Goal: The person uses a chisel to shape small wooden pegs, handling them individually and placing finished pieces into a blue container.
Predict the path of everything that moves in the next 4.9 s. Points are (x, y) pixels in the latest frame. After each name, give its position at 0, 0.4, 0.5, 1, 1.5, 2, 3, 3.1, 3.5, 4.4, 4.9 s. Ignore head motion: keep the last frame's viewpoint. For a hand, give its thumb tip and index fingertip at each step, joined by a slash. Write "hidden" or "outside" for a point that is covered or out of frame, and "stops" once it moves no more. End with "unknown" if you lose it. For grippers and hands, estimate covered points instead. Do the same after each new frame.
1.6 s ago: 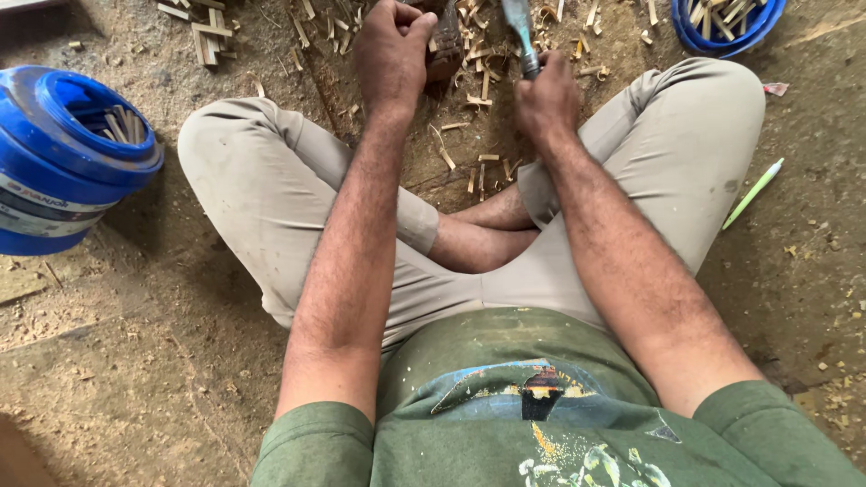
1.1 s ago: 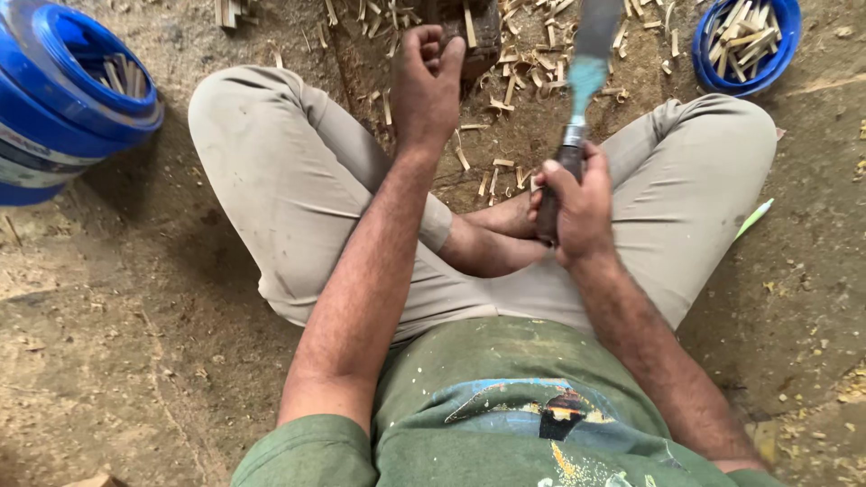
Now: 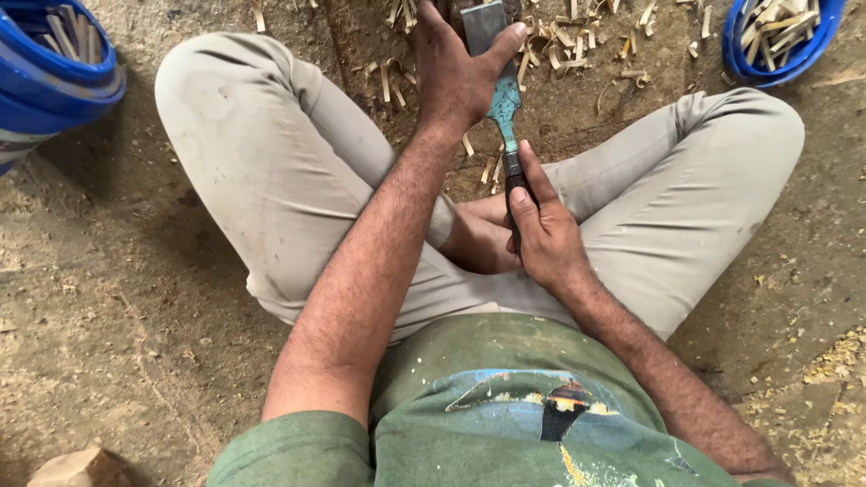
wide chisel with teal blade and dark wooden handle: (507, 133) (499, 118) (515, 118) (589, 133) (577, 140) (513, 158) (491, 114) (496, 104) (636, 101) (581, 75) (581, 75)
small pale wooden peg: hidden hidden hidden hidden (493, 34) (498, 26) (498, 26) (498, 26) (498, 26) (534, 76) hidden
left hand: (519, 34)/outside (509, 12)/outside (486, 2)/outside (490, 27)/(474, 36) (484, 17)/(465, 37) (512, 61)/(427, 18) outside/(461, 4) outside/(457, 0) (451, 18)/(432, 10) (517, 67)/(524, 52) (635, 163)/(613, 137)
right hand: (515, 192)/(525, 141) (510, 173)/(521, 122) (535, 178)/(542, 128) (587, 183)/(600, 143) (571, 193)/(584, 147) (524, 215)/(528, 168) (502, 154)/(513, 104) (506, 152)/(514, 103) (582, 131)/(598, 116) (537, 91)/(541, 74) (581, 101)/(570, 110)

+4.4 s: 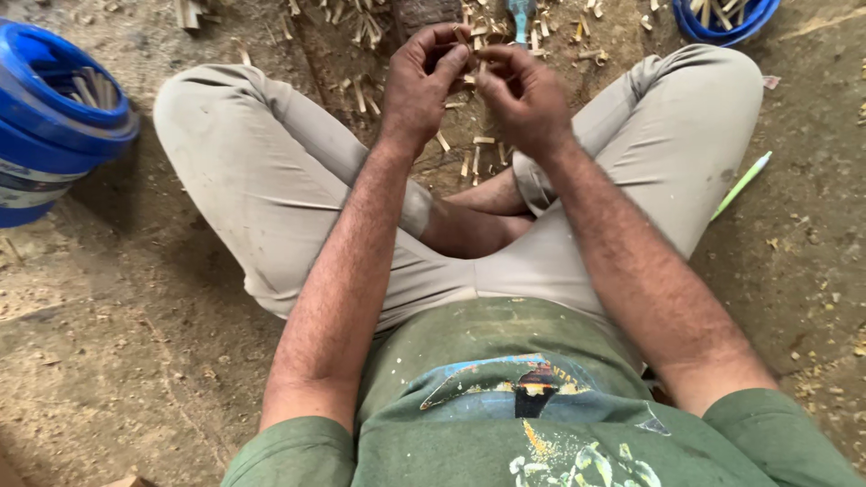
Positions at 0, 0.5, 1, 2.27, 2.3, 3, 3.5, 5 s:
wide chisel with teal blade and dark wooden handle: (521, 34) (521, 34) (521, 34) (521, 34) (521, 34) (521, 34) (521, 34) (542, 24)
left hand: (459, 47)/(465, 33) (559, 102)/(541, 84) (565, 284)/(542, 229) (569, 239)/(556, 172) (573, 237)/(559, 170) (579, 165)/(595, 96) (202, 4)/outside (428, 76)/(424, 64)
right hand: (486, 69)/(490, 54) (535, 73)/(529, 85) (519, 190)/(512, 198) (531, 169)/(520, 178) (533, 170)/(522, 179) (557, 87)/(533, 101) (556, 77)/(538, 95) (519, 90)/(534, 61)

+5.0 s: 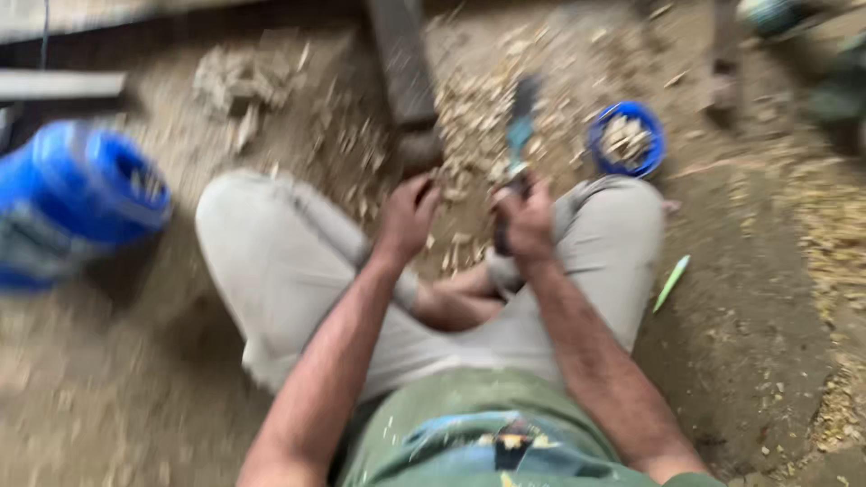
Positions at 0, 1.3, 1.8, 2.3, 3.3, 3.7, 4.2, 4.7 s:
wide chisel with teal blade and dark wooden handle: (516, 156) (490, 213) (481, 217) (481, 220) (483, 223) (500, 212) (489, 219) (481, 229)
small pale wooden peg: hidden (421, 145) (423, 144) (431, 156) (436, 170) (419, 158) hidden hidden
left hand: (431, 192)/(427, 184) (419, 152)/(411, 146) (422, 142)/(417, 146) (410, 142)/(417, 138) (412, 150)/(419, 150) (406, 163)/(401, 164) (424, 156)/(414, 161) (437, 172)/(427, 176)
right hand: (502, 201)/(512, 181) (485, 269)/(491, 249) (481, 274)/(488, 251) (482, 274)/(489, 253) (483, 276)/(488, 257) (493, 272)/(501, 249) stops

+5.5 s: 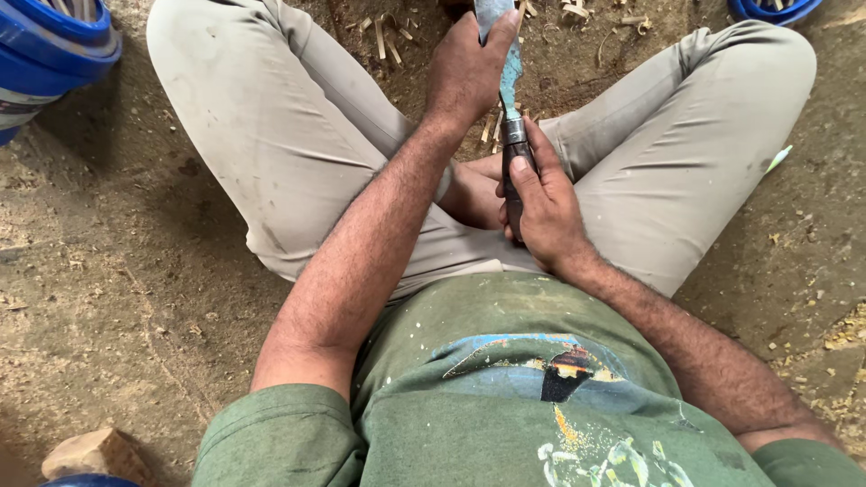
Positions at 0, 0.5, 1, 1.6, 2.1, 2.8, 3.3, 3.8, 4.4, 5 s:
wide chisel with teal blade and dark wooden handle: (509, 106) (512, 104) (510, 103) (503, 93) (504, 89) (501, 63) (523, 49) (569, 40) (566, 41) (614, 16)
small pale wooden peg: hidden hidden hidden hidden hidden hidden hidden hidden outside (578, 43)
left hand: (509, 18)/(497, 47) (509, 14)/(499, 42) (508, 19)/(498, 45) (508, 50)/(529, 89) (508, 45)/(528, 79) (503, 49)/(521, 96) (478, 32)/(507, 56) outside outside (569, 65)/(565, 46)
right hand: (518, 161)/(525, 119) (518, 159)/(528, 116) (520, 155)/(530, 113) (513, 155)/(520, 112) (516, 136)/(524, 92) (496, 142)/(517, 81) (533, 94)/(532, 53) (578, 84)/(585, 46) (567, 84)/(578, 45) (589, 62)/(582, 43)

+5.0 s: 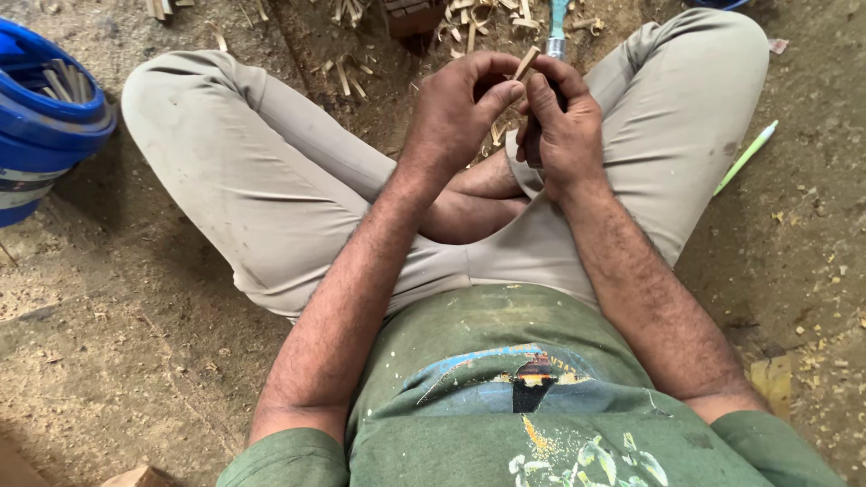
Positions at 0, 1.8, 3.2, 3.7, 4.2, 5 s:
wide chisel with teal blade and dark wooden handle: (556, 32) (487, 105) (468, 119) (455, 92) (456, 74) (466, 120)
left hand: (517, 87)/(512, 69) (437, 7)/outside (460, 26)/outside unknown
right hand: (537, 80)/(531, 62) (504, 158)/(511, 110) (482, 165)/(481, 120) (470, 131)/(469, 84) (482, 115)/(480, 69) (481, 165)/(477, 121)

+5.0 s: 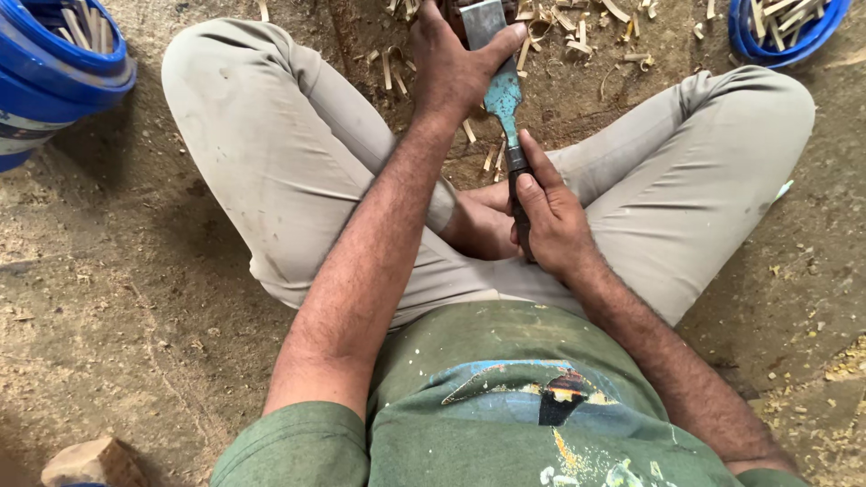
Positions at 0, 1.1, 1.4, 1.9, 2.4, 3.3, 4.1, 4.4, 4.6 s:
wide chisel with teal blade and dark wooden handle: (510, 133) (605, 70) (571, 77) (568, 73) (568, 75) (500, 139) (490, 83) (589, 78) (555, 107)
left hand: (518, 41)/outside outside outside outside outside (508, 41)/outside outside outside outside
right hand: (523, 184)/(525, 138) (607, 118)/(600, 72) (582, 119)/(590, 79) (572, 116)/(580, 75) (568, 116)/(577, 76) (508, 186)/(511, 139) (506, 124)/(509, 75) (589, 132)/(587, 83) (568, 153)/(574, 108)

